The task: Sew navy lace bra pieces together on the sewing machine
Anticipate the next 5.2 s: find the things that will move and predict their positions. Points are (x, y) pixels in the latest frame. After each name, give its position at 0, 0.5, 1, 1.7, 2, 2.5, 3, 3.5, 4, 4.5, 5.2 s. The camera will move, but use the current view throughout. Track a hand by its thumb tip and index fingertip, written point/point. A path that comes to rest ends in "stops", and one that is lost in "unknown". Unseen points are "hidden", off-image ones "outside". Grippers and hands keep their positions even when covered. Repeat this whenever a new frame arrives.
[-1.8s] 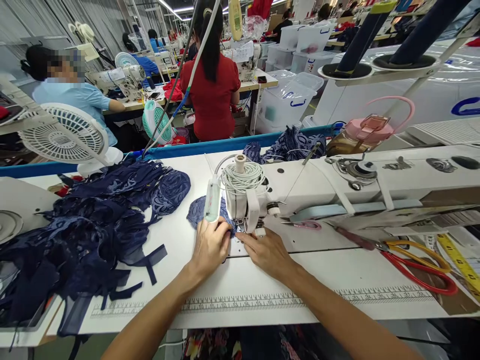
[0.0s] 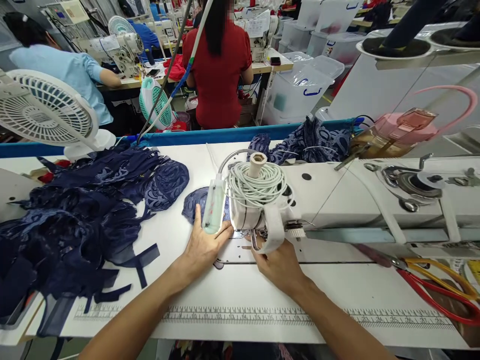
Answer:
navy lace bra cup: (201, 206) (201, 206) (201, 206) (200, 206) (201, 209) (200, 209) (198, 209) (196, 216) (185, 250) (191, 256) (165, 299)
left hand: (219, 236)/(232, 234) (220, 236)/(233, 235) (217, 236)/(231, 232) (215, 236)/(233, 232) (211, 241)/(234, 234) (216, 236)/(234, 230) (213, 235)/(233, 231) (212, 230)/(219, 233) (205, 267)/(213, 265) (206, 270)/(209, 270) (156, 296)/(159, 303)
right hand: (258, 242)/(248, 239) (257, 242)/(247, 239) (258, 243)/(249, 240) (273, 236)/(269, 248) (272, 237)/(262, 242) (265, 241)/(262, 246) (276, 236)/(265, 240) (262, 237)/(261, 250) (231, 265)/(214, 258) (215, 276)/(211, 271) (180, 232)/(178, 233)

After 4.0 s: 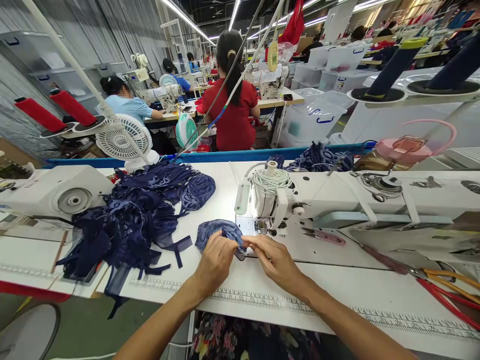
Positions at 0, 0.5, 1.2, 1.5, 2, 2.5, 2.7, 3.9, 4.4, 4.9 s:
navy lace bra cup: (218, 234) (223, 239) (207, 263) (196, 304) (191, 280) (220, 290) (237, 296) (216, 309) (237, 274) (239, 269)
navy lace bra cup: (198, 191) (198, 191) (198, 191) (198, 191) (196, 187) (231, 248) (232, 248) (219, 302) (239, 269) (241, 267)
left hand: (233, 250)/(239, 250) (234, 251)/(236, 252) (200, 259)/(202, 265) (196, 272)/(198, 279) (185, 252)/(190, 255) (223, 258)/(222, 263) (236, 259)/(235, 262) (212, 269)/(220, 263) (254, 236)/(256, 241) (250, 232)/(250, 234)
right hand: (254, 247)/(241, 241) (242, 254)/(238, 252) (213, 224)/(211, 225) (200, 201)/(200, 198) (195, 183)/(191, 184) (240, 245)/(240, 249) (241, 255)/(238, 256) (222, 268)/(222, 271) (259, 235)/(260, 243) (263, 247)/(260, 244)

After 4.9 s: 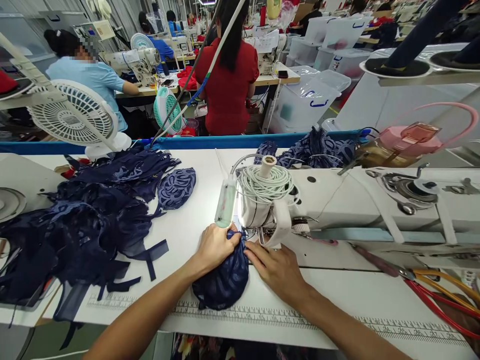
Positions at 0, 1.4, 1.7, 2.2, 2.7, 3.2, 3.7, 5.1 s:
navy lace bra cup: (221, 279) (221, 266) (221, 266) (221, 263) (221, 267) (224, 267) (224, 261) (255, 341)
navy lace bra cup: (225, 271) (226, 258) (226, 259) (225, 256) (225, 261) (228, 261) (229, 257) (254, 333)
left hand: (236, 234)/(236, 236) (235, 228)/(235, 224) (235, 228)/(235, 224) (234, 226)/(235, 224) (235, 229)/(233, 232) (236, 228)/(233, 233) (234, 224)/(233, 227) (249, 283)/(247, 290)
right hand: (249, 253)/(246, 248) (253, 249)/(244, 240) (252, 250)/(245, 237) (278, 236)/(272, 246) (263, 242)/(254, 241) (259, 249)/(243, 236) (259, 246)/(246, 237) (248, 289)/(259, 299)

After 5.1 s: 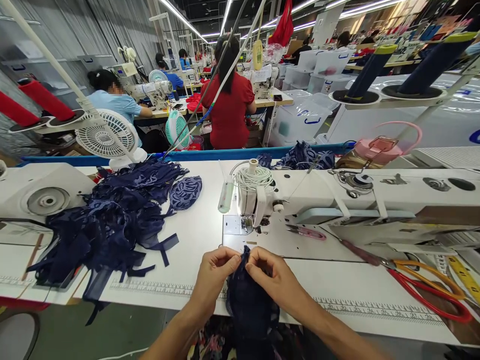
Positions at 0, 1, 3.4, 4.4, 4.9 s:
navy lace bra cup: (251, 305) (225, 316) (187, 212) stops
navy lace bra cup: (249, 292) (275, 303) (187, 200) stops
navy lace bra band with straps: hidden hidden (74, 236) (246, 292) (254, 315)
left hand: (245, 256)/(245, 265) (250, 262)/(251, 262) (82, 204)/(88, 210) (236, 250)/(237, 282) (254, 282)/(262, 312)
right hand: (245, 263)/(254, 272) (261, 257)/(253, 250) (235, 252)/(230, 249) (263, 285)/(278, 301) (275, 276)/(274, 289)

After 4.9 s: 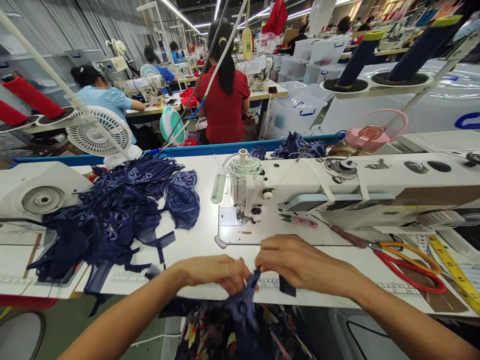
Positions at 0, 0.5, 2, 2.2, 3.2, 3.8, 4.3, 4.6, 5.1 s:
navy lace bra band with straps: (246, 295) (237, 262) (239, 243) (240, 245) (244, 247) (245, 244) (245, 242) (245, 242) (248, 247)
left hand: (245, 265)/(254, 292) (221, 251)/(229, 230) (260, 292)/(249, 248) (260, 292)/(249, 247) (254, 286)/(249, 255) (254, 284)/(248, 251) (252, 281)/(248, 252) (252, 280)/(248, 252) (237, 248)/(239, 253)
right hand: (266, 259)/(266, 272) (241, 279)/(233, 286) (262, 244)/(243, 236) (289, 235)/(269, 223) (259, 260)/(247, 254) (260, 256)/(248, 249) (260, 256)/(247, 250) (260, 257)/(246, 250) (263, 253)/(253, 244)

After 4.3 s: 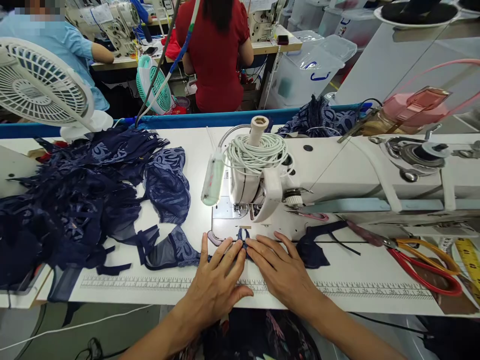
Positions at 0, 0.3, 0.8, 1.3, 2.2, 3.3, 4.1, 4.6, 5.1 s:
navy lace bra band with straps: (243, 241) (244, 241) (247, 249) (248, 256) (258, 265) (252, 269) (251, 272) (235, 278) (243, 279)
scissors with red and yellow handles: (418, 261) (418, 261) (418, 261) (418, 261) (418, 261) (418, 261) (418, 261) (420, 261) (382, 292)
left hand: (251, 287)/(246, 253) (251, 288)/(248, 253) (233, 250)/(236, 256) (245, 258)/(241, 268) (253, 275)/(253, 269) (243, 273)/(249, 279) (237, 270)/(231, 267) (240, 266)/(231, 264) (246, 266)/(244, 273)
right hand: (261, 258)/(246, 250) (261, 258)/(245, 251) (266, 257)/(254, 246) (252, 261)/(250, 243) (256, 266)/(258, 249) (259, 268)/(258, 265) (295, 257)/(293, 251) (448, 275)/(425, 256) (382, 297)/(377, 285)

